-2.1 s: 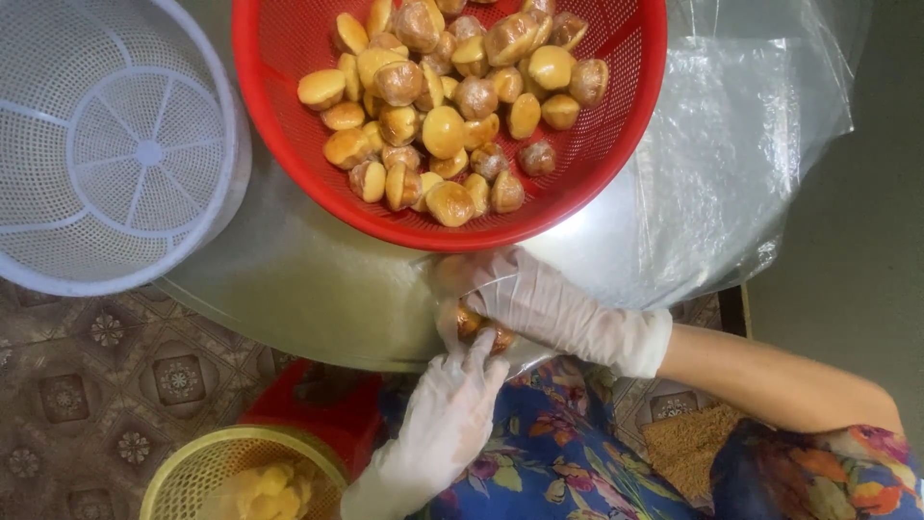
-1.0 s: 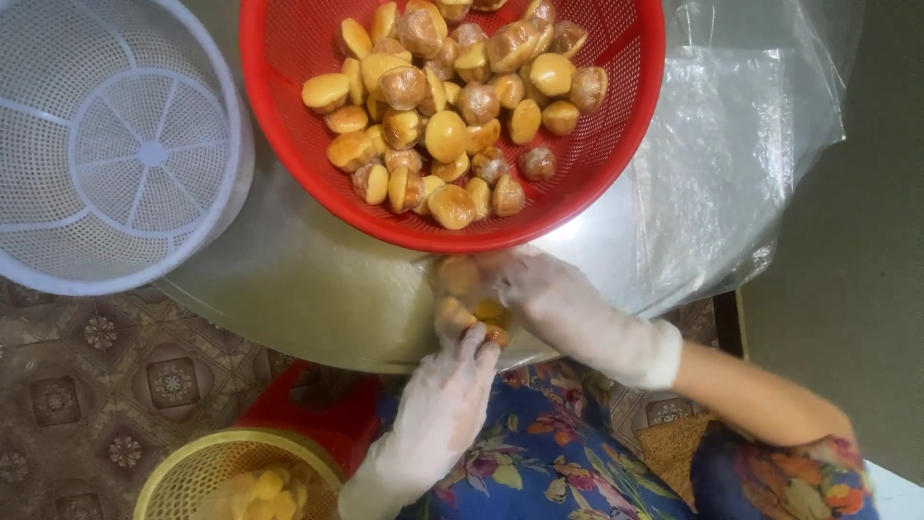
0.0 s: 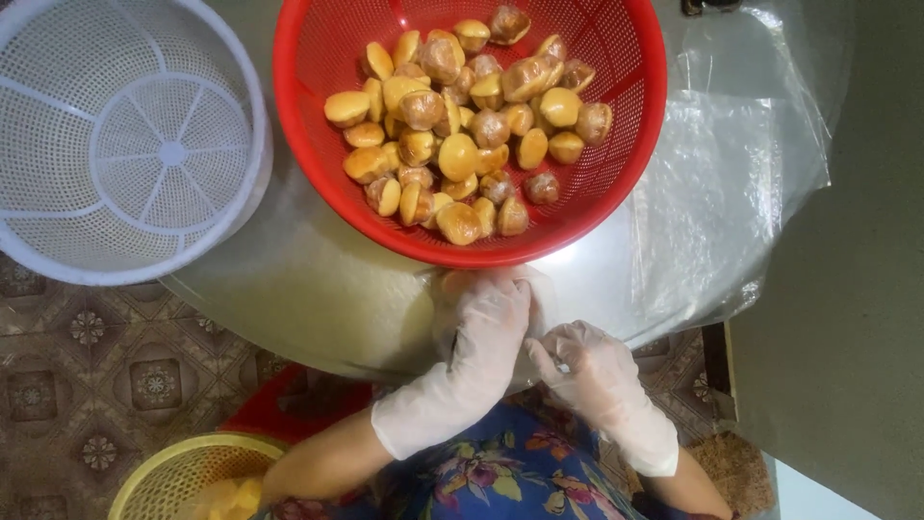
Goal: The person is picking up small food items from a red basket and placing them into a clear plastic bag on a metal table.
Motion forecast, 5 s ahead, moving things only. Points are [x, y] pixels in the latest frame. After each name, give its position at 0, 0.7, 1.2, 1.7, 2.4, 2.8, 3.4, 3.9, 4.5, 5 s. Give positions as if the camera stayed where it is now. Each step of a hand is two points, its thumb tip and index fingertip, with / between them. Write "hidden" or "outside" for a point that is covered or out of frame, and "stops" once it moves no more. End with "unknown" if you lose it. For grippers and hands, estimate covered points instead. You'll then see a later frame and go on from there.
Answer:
left hand: [481, 289]/[485, 300] [491, 306]/[494, 303] [488, 314]/[487, 325] [488, 297]/[494, 304] [508, 295]/[494, 303] [497, 295]/[488, 298] [489, 299]/[489, 307] [482, 317]/[498, 288] [469, 280]/[483, 266] [416, 203]/[428, 187]
right hand: [529, 348]/[551, 355] [538, 352]/[539, 317] [531, 351]/[539, 333] [529, 344]/[535, 334] [525, 353]/[537, 345] [526, 354]/[535, 346] [525, 352]/[527, 337] [526, 351]/[520, 331] stops

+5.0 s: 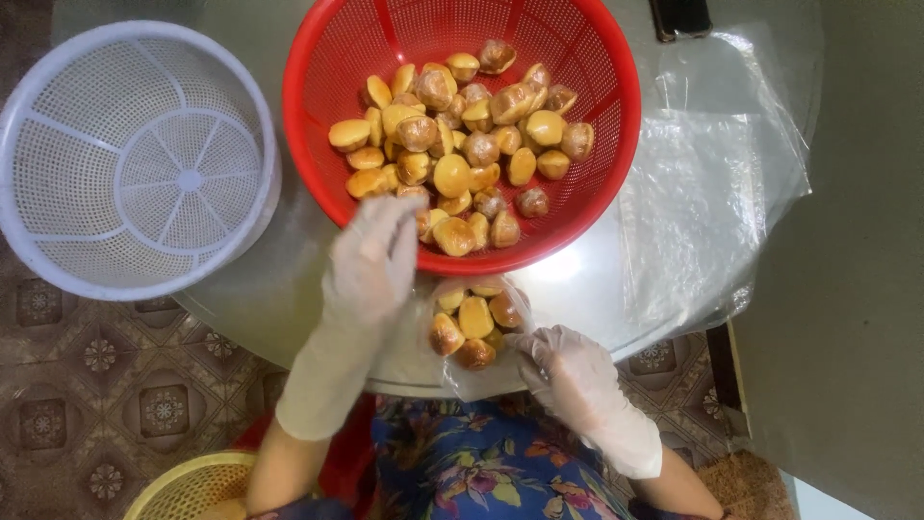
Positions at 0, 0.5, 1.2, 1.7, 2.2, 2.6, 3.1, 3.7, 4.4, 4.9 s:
round golden-brown pastry: [417, 133] [420, 130] [419, 122] [399, 139] [457, 239] [478, 318] [480, 313] [499, 340] [506, 346] [508, 346]
left hand: [412, 215]/[423, 201] [417, 142]/[419, 104] [432, 132]/[423, 86] [399, 118]/[403, 95] [451, 226]/[478, 210] [477, 327]/[505, 302] [482, 322]/[506, 299] [503, 352]/[514, 322] [495, 344]/[504, 327] [500, 356]/[504, 343]
right hand: [521, 357]/[517, 340] [523, 358]/[517, 341] [520, 358]/[513, 338] [524, 354]/[514, 337] [522, 354]/[512, 340] [522, 357]/[522, 338] [522, 358]/[519, 320] [523, 361]/[525, 300] stops

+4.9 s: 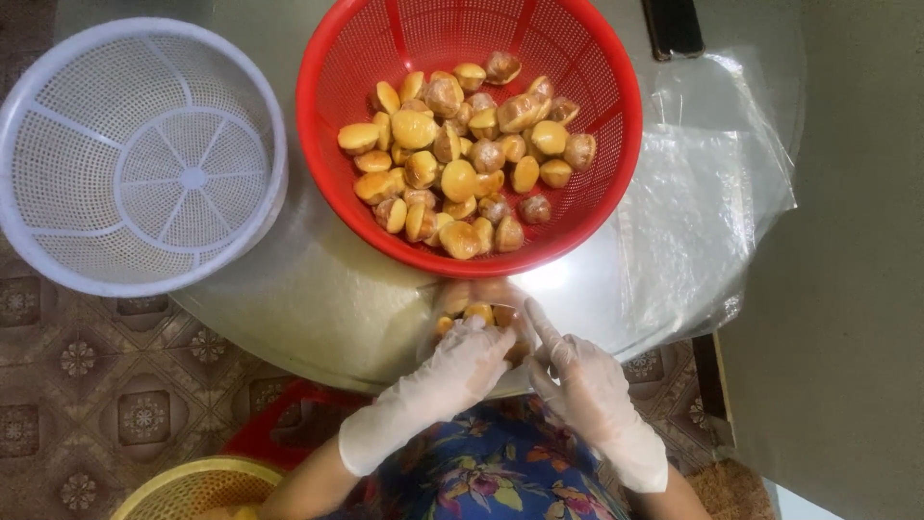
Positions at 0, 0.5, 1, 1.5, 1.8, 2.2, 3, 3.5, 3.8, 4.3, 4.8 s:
left hand: [505, 359]/[508, 347] [500, 356]/[508, 356] [483, 356]/[498, 346] [505, 364]/[510, 343] [504, 359]/[508, 347] [497, 361]/[500, 352] [486, 352]/[493, 335] [491, 340]/[496, 339] [486, 345]/[492, 344] [481, 370]/[500, 345] [437, 330]/[455, 291]
right hand: [532, 364]/[530, 303] [531, 364]/[529, 305] [529, 365]/[526, 308] [530, 366]/[523, 309] [528, 367]/[523, 311] [529, 365]/[539, 346] [525, 368]/[523, 326] [525, 370]/[524, 331] [528, 372]/[520, 325] [529, 372]/[523, 329] [539, 364]/[535, 335]

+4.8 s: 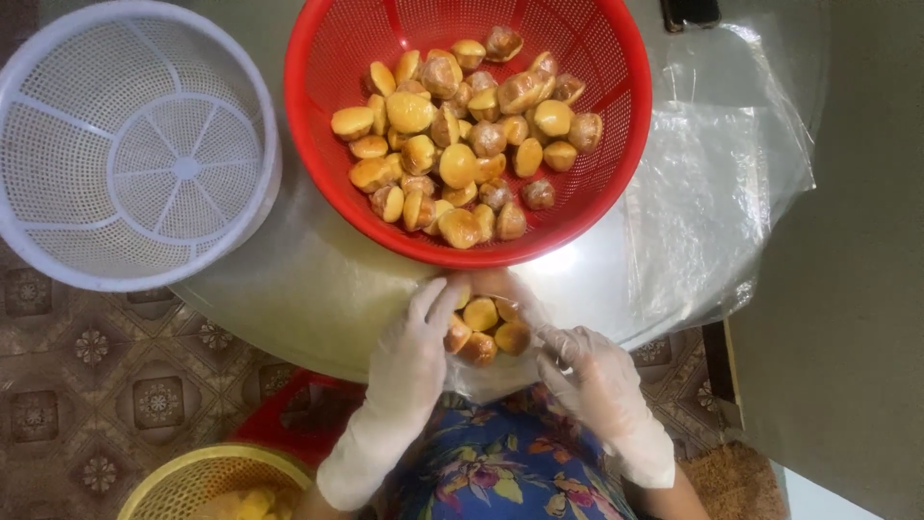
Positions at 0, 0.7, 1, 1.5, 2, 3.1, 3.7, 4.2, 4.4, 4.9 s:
round yellow pastry: [410, 113] [410, 113] [410, 113] [410, 113] [410, 113] [404, 105] [475, 191] [523, 365] [522, 350] [521, 342]
left hand: [436, 324]/[454, 284] [483, 351]/[459, 289] [433, 338]/[457, 290] [443, 356]/[471, 293] [413, 288]/[445, 259] [401, 84]/[410, 91] [480, 191]/[494, 163] [530, 366]/[550, 353] [530, 352]/[536, 339] [530, 347]/[527, 351]
right hand: [542, 357]/[538, 327] [540, 344]/[526, 289] [553, 319]/[528, 287] [571, 338]/[542, 290] [552, 327]/[519, 292] [557, 350]/[527, 305] [553, 349]/[526, 305] [546, 346]/[529, 298] [556, 342]/[528, 296] [559, 342]/[528, 296]

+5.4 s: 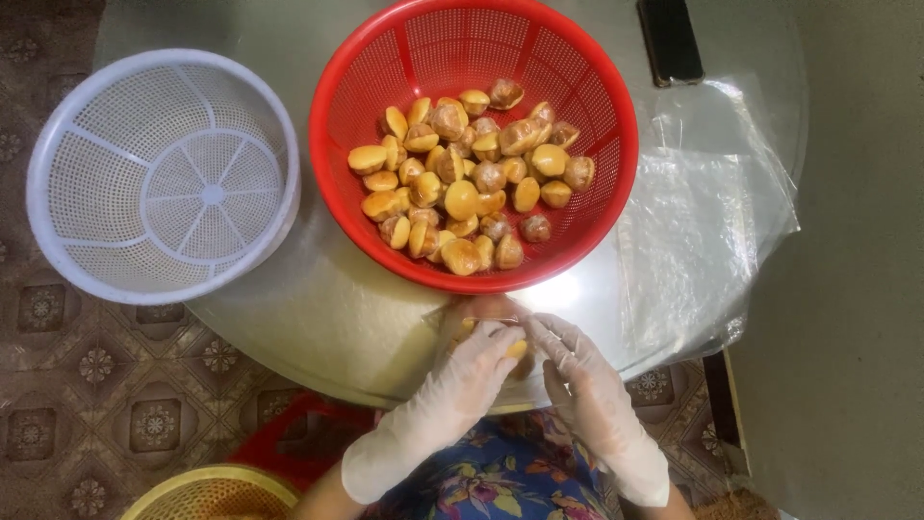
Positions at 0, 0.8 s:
round yellow pastry: [513, 348] [517, 326]
left hand: [503, 366]/[506, 352] [509, 332]/[512, 319]

